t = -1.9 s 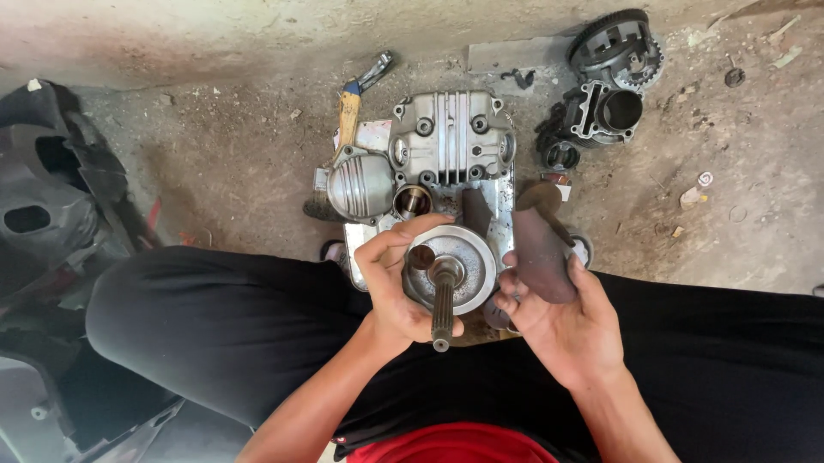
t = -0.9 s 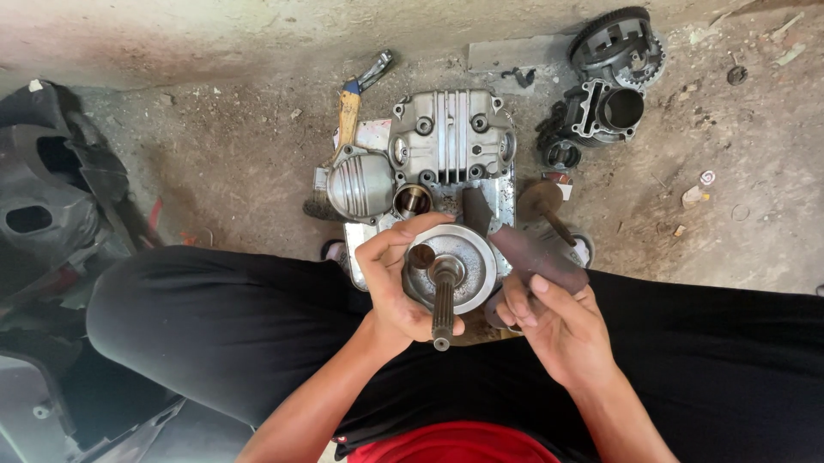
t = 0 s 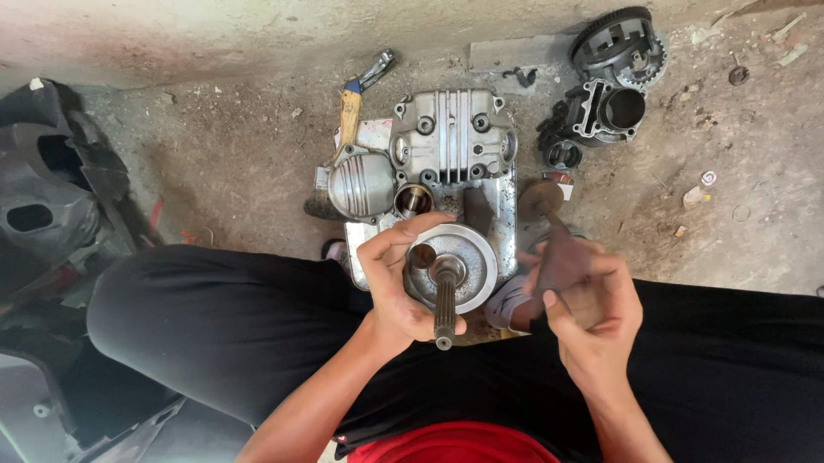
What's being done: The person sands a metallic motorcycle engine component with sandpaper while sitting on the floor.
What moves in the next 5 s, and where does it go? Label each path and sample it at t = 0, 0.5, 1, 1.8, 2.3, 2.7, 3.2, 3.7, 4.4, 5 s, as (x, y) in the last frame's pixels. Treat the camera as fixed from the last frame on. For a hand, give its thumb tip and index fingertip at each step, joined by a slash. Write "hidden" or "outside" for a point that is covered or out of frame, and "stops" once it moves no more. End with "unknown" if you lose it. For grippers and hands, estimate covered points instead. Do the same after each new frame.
piece of sandpaper: (561, 268) (525, 254) (493, 253) (491, 256) (497, 267) (494, 276) (500, 253) (499, 238) (510, 272) (489, 314)
left hand: (470, 327)/(407, 235) (470, 327)/(408, 232) (483, 307)/(409, 230) (476, 316)/(406, 230) (476, 317)/(406, 230) (478, 316)/(404, 231) (481, 315)/(408, 229) (482, 312)/(405, 227) (480, 316)/(407, 225) (474, 317)/(402, 224)
right hand: (546, 292)/(566, 268) (519, 292)/(504, 255) (475, 299)/(464, 245) (477, 313)/(461, 250) (478, 312)/(472, 263) (478, 327)/(469, 273) (491, 309)/(478, 251) (487, 286)/(480, 242) (480, 323)/(488, 263) (473, 341)/(466, 320)

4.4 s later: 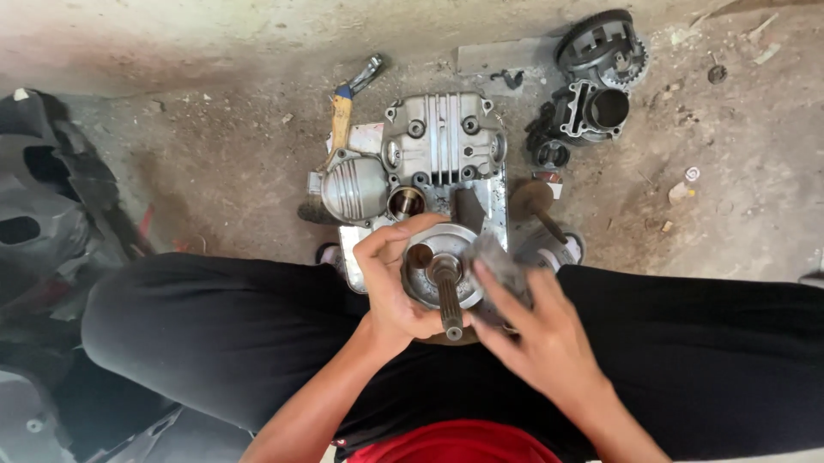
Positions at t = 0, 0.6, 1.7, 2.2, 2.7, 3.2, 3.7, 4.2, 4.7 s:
piece of sandpaper: (502, 273) (484, 315) (502, 283) (498, 291) (487, 271) (487, 265) (495, 268) (483, 254) (494, 272)
left hand: (475, 317)/(401, 230) (468, 317)/(396, 229) (470, 324)/(403, 232) (462, 320)/(395, 230) (469, 320)/(397, 230) (471, 320)/(397, 232) (479, 323)/(402, 239) (474, 298)/(400, 226) (479, 305)/(400, 238)
right hand: (475, 324)/(480, 265) (469, 341)/(461, 321) (491, 311)/(486, 283) (480, 331)/(478, 290) (482, 313)/(470, 259) (480, 313)/(464, 267) (487, 313)/(474, 263) (465, 303)/(464, 242) (483, 313)/(477, 266)

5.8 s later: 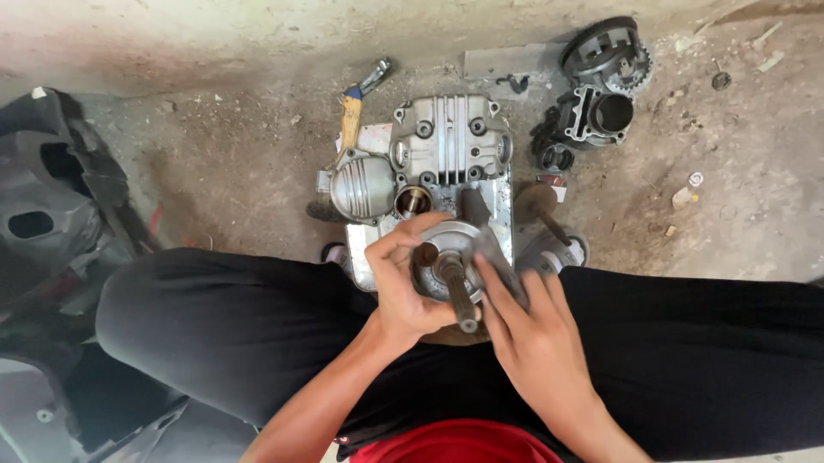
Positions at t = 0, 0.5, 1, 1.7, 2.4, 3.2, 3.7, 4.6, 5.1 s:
piece of sandpaper: (498, 266) (499, 257) (497, 278) (503, 280) (500, 282) (501, 281) (502, 249) (492, 307) (501, 289)
left hand: (484, 303)/(411, 239) (471, 316)/(413, 233) (473, 316)/(410, 235) (484, 315)/(414, 237) (482, 308)/(413, 236) (480, 311)/(412, 236) (479, 311)/(411, 232) (478, 302)/(408, 236) (477, 313)/(413, 230)
right hand: (487, 306)/(480, 257) (490, 300)/(480, 254) (489, 317)/(476, 273) (495, 311)/(484, 274) (489, 319)/(480, 280) (493, 316)/(483, 279) (493, 284)/(486, 244) (472, 338)/(470, 294) (510, 329)/(471, 282)

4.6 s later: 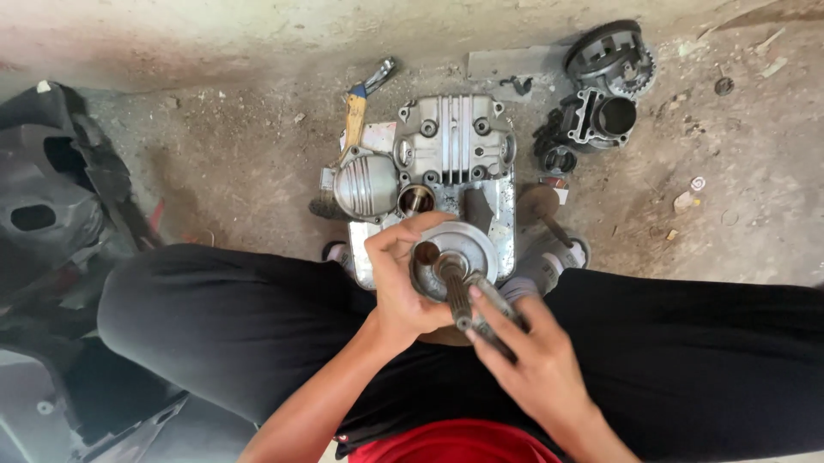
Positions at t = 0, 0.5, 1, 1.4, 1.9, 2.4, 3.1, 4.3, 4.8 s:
piece of sandpaper: (494, 306) (504, 288) (484, 272) (482, 266) hidden hidden hidden hidden hidden
left hand: (481, 300)/(412, 234) (480, 311)/(417, 228) (477, 314)/(416, 226) (470, 327)/(415, 231) (479, 313)/(442, 216) (483, 305)/(449, 220) (480, 308)/(447, 215) stops
right hand: (474, 337)/(473, 293) (512, 328)/(474, 280) (527, 300)/(477, 275) (528, 307)/(487, 273) (525, 307)/(482, 278) (521, 323)/(476, 304) (519, 308)/(477, 284) (523, 333)/(476, 302) (516, 315)/(478, 287)

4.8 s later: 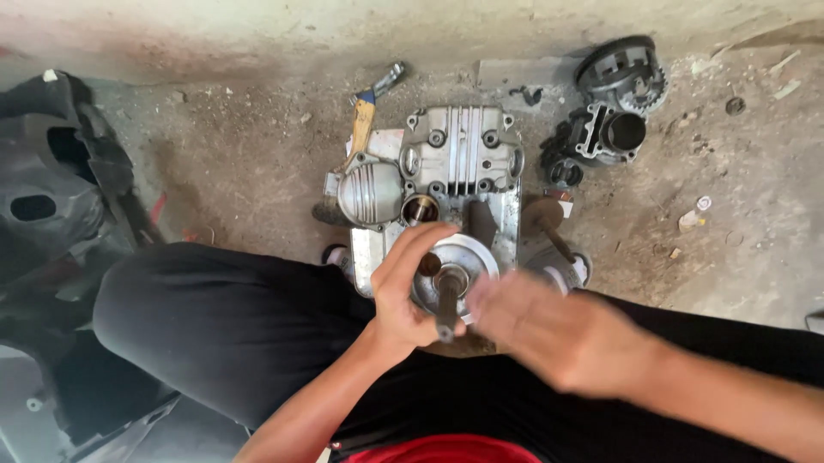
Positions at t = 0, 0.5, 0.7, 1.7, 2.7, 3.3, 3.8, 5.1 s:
piece of sandpaper: hidden hidden hidden hidden (486, 266) (496, 255) (466, 259) (462, 260)
left hand: (474, 323)/(446, 228) (475, 319)/(447, 228) (477, 312)/(446, 228) (480, 322)/(448, 229) (467, 329)/(417, 226) (454, 328)/(412, 229) (483, 315)/(417, 236) (481, 310)/(440, 222)
right hand: (513, 334)/(477, 305) (523, 317)/(481, 289) (515, 352)/(472, 321) (517, 340)/(475, 310) (521, 336)/(484, 284) (529, 313)/(500, 263) (475, 310)/(504, 251) (471, 315)/(477, 265)

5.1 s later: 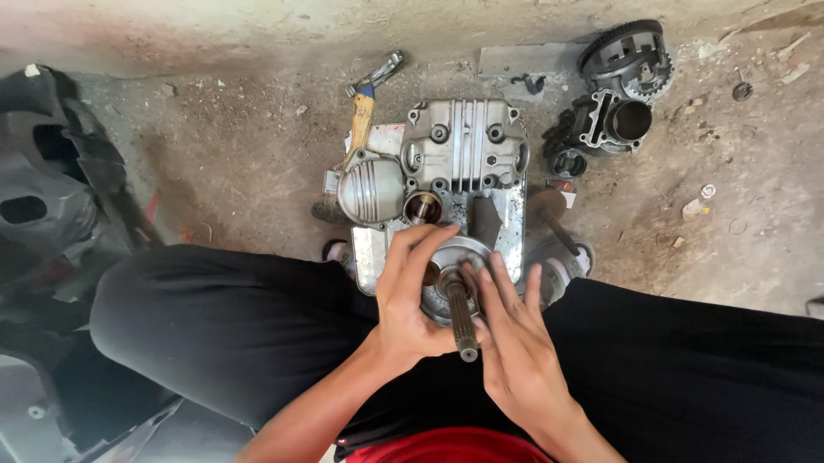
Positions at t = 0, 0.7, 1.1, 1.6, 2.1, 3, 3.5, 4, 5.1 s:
metal crankshaft half with splined shaft: (452, 282) (457, 280) (450, 286) (445, 294) (454, 301) (457, 286) stops
piece of sandpaper: (470, 266) (469, 260) (460, 262) (450, 262) (460, 264) (480, 273) (474, 267) (476, 280) (471, 272)
left hand: (490, 318)/(447, 228) (483, 318)/(448, 229) (493, 340)/(442, 231) (491, 325)/(443, 234) (494, 338)/(460, 243) (493, 333)/(462, 236) (494, 331)/(457, 236) (491, 338)/(455, 236) (485, 336)/(462, 239)
right hand: (480, 322)/(485, 272) (480, 320)/(484, 266) (467, 341)/(468, 275) (470, 325)/(457, 283) (483, 321)/(474, 266) (495, 333)/(493, 282) (487, 316)/(488, 266) (504, 331)/(498, 278) (503, 320)/(486, 257)

